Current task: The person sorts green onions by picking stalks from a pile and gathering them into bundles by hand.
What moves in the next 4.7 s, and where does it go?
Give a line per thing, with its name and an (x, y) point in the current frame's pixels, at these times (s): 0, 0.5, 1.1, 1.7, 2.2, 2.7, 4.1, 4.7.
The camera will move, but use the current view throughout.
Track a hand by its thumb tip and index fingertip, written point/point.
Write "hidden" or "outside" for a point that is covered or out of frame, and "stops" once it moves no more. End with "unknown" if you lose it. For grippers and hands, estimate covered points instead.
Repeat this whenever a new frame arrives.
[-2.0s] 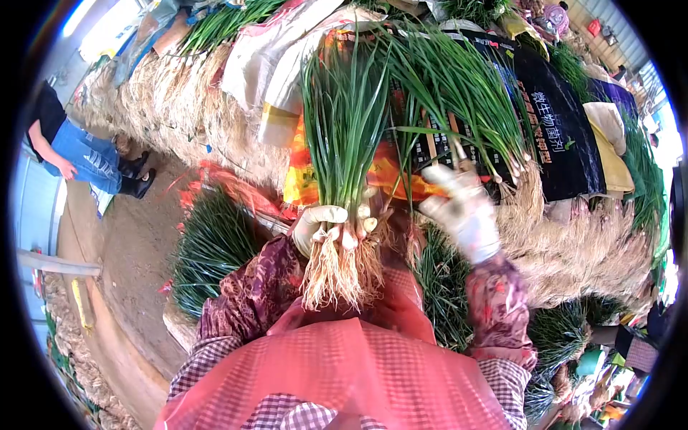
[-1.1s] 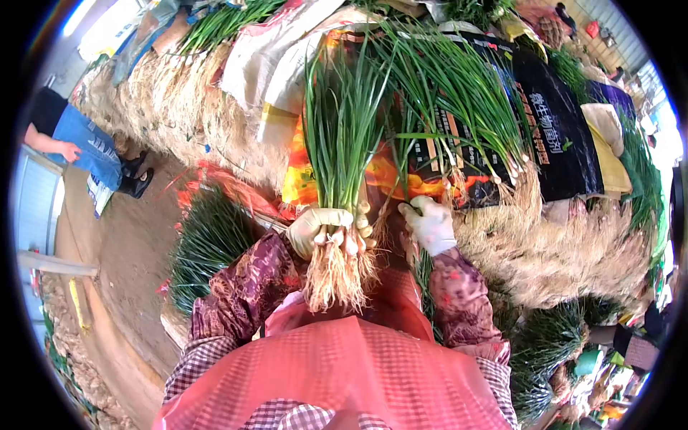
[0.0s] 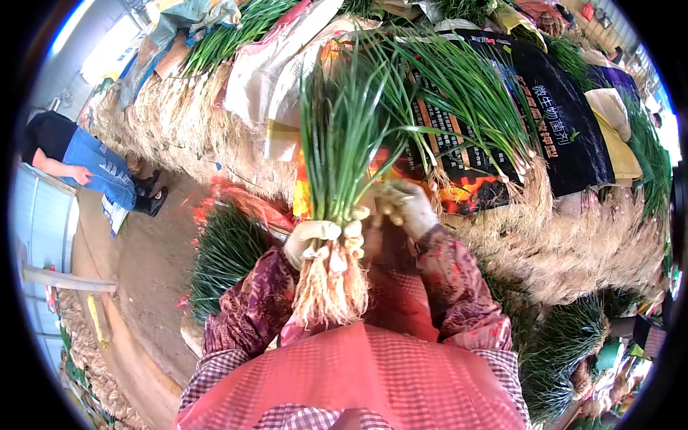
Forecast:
large bunch of green onions: (337, 185) (353, 192) (345, 190) (340, 197) (337, 199) (340, 193) (337, 192) (323, 200)
single green onion stalk: (420, 140) (420, 140) (423, 131) (384, 183) (390, 188) (400, 180) hidden hidden
left hand: (333, 231)/(362, 213) (368, 239)/(382, 229) (352, 239)/(367, 235) (352, 237)/(368, 223) (347, 241)/(366, 227) (347, 242)/(370, 233) (351, 241)/(368, 222) (332, 252)/(346, 229)
right hand: (386, 190)/(379, 189) (386, 206)/(384, 211) (435, 151)/(443, 146) (387, 218)/(381, 204) (384, 222)/(384, 226) (408, 197)/(406, 200) (381, 200)/(383, 204) (408, 237)/(417, 243)

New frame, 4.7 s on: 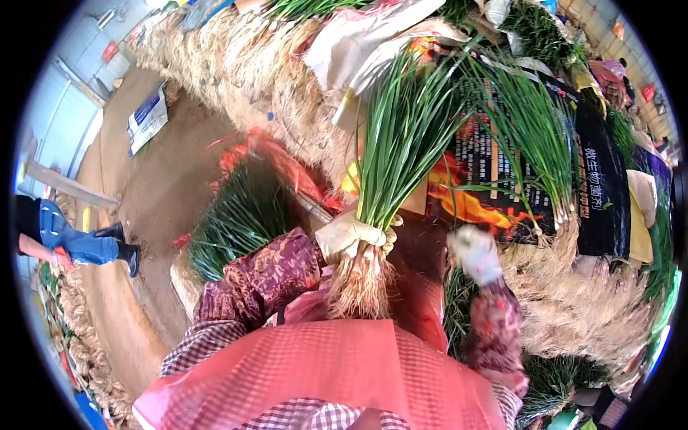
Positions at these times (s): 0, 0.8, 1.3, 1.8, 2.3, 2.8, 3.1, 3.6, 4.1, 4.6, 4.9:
large bunch of green onions: (384, 185) (373, 181) (261, 211) (160, 218) (227, 217) (255, 233) (261, 219) stops
small bunch of green onions: hidden hidden (409, 209) (409, 209) (409, 209) (409, 209) (421, 231) (485, 267) (479, 266) (476, 269) (455, 251)
left hand: (382, 238)/(398, 220) (361, 264)/(373, 232) (256, 282)/(270, 245) (165, 265)/(177, 223) (245, 241)/(249, 229) (266, 258)/(269, 257) (269, 237)/(268, 225) (468, 314)/(471, 310) (456, 302)/(465, 300) (456, 313)/(473, 314) (443, 287)/(453, 301)
right hand: (449, 246)/(454, 254) (428, 112)/(437, 100) (439, 116)/(421, 125) (304, 283)/(295, 283) (448, 255)/(440, 256) (486, 299)/(490, 286) (442, 258)/(449, 245) (472, 289)/(477, 284) (474, 326)/(489, 301) (480, 297)/(474, 292) (469, 269)/(475, 270)

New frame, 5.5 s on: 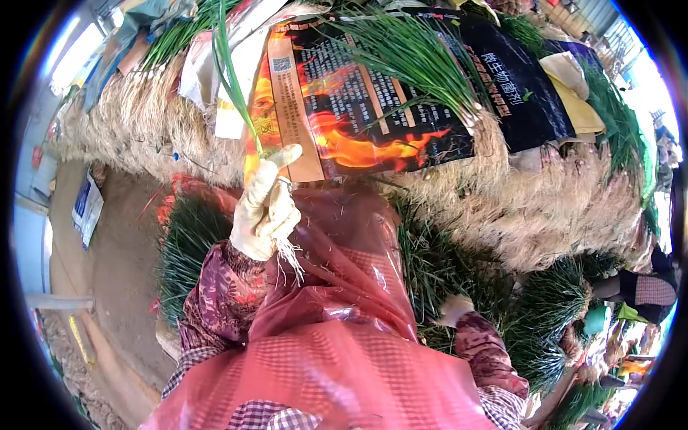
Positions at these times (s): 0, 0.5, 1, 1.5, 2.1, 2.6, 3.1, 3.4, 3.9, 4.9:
small bunch of green onions: (252, 127) (307, 122) (341, 127) (331, 142) (338, 140) (324, 148) (335, 159) (340, 161) (329, 147) (328, 148)
left hand: (266, 169)/(298, 153) (338, 161)/(356, 153) (375, 158)/(390, 153) (354, 173)/(366, 182) (365, 165)/(380, 167) (341, 177)/(361, 183) (349, 183)/(369, 192) (351, 197)/(367, 204) (352, 176)/(362, 175) (341, 181)/(356, 180)
right hand: (428, 309)/(435, 295) (430, 244)/(433, 239) (415, 108)/(420, 111) (413, 162)/(423, 166) (400, 120)/(406, 127) (403, 200)/(412, 198) (363, 160)/(365, 168) (421, 175)/(417, 184) (422, 112)/(429, 113) (421, 211)/(428, 219)

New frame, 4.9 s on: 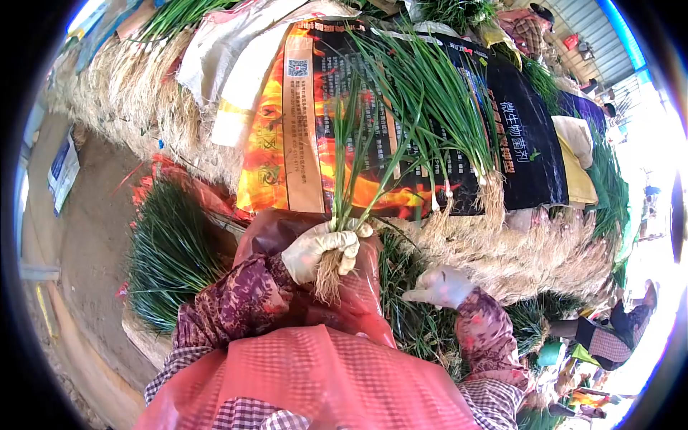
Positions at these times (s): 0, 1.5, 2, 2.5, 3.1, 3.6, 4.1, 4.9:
small bunch of green onions: (344, 196) (322, 208) (333, 203) (342, 215) (330, 194) (348, 181) (340, 200) (342, 214)
left hand: (354, 237)/(366, 234) (338, 251)/(342, 236) (361, 239)/(364, 231) (357, 262)/(356, 255) (358, 231)/(363, 222) (380, 215)/(386, 202) (354, 240)/(363, 241) (351, 249)/(360, 250)
right hand: (418, 265)/(422, 271) (424, 284)/(427, 284) (371, 212)/(370, 190) (414, 217)/(422, 218) (446, 170)/(450, 171) (391, 191)/(386, 182) (384, 210)/(378, 211) (364, 223)/(371, 225)

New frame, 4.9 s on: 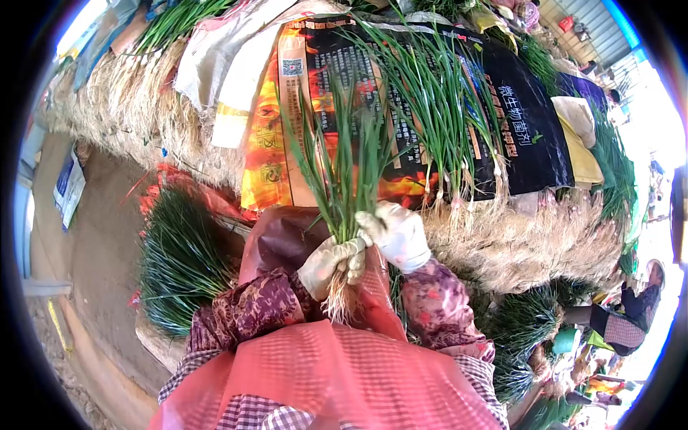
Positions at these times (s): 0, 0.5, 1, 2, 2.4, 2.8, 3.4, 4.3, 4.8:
small bunch of green onions: (345, 206) (315, 199) (334, 190) (289, 178) (247, 177) (346, 181) (352, 192) (341, 211) (323, 215)
left hand: (355, 241)/(365, 241) (334, 229)/(345, 224) (357, 223)/(368, 220) (304, 217)/(318, 184) (257, 207)/(274, 181) (371, 223)/(376, 211) (376, 232)/(375, 225) (359, 253)/(372, 243) (333, 262)/(349, 244)
right hand: (367, 214)/(375, 216) (453, 170)/(456, 175) (424, 184)/(426, 189) (416, 175)/(431, 174) (400, 267)/(411, 260) (438, 180)/(449, 179) (420, 200)/(414, 204) (369, 218)/(359, 217) (400, 230)/(392, 231)

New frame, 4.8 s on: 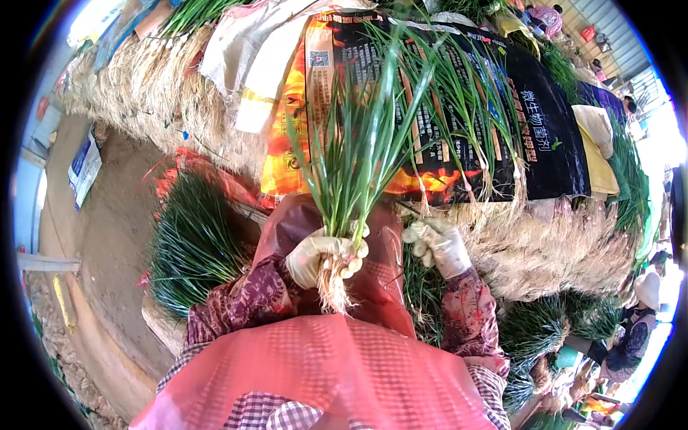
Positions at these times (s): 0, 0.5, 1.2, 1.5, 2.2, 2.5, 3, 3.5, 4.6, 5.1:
small bunch of green onions: (343, 202) (324, 198) (346, 183) (344, 187) (359, 191) (343, 192) (343, 193) (354, 192) (348, 182) (339, 183)
left hand: (350, 250)/(367, 233) (321, 248)/(345, 225) (379, 222)/(379, 215) (372, 239)/(372, 226) (389, 229)/(391, 219) (371, 233)/(369, 227) (369, 235)/(372, 224) (372, 231)/(382, 209) (378, 216)/(379, 213) (367, 220)/(370, 218)
right hand: (418, 224)/(410, 225) (405, 237)/(411, 247) (389, 195)/(382, 201) (414, 223)/(422, 225) (390, 191)/(390, 190) (427, 178)/(414, 180) (391, 208)/(386, 205) (489, 179)/(494, 178) (383, 202)/(383, 198) (401, 182)/(398, 180)

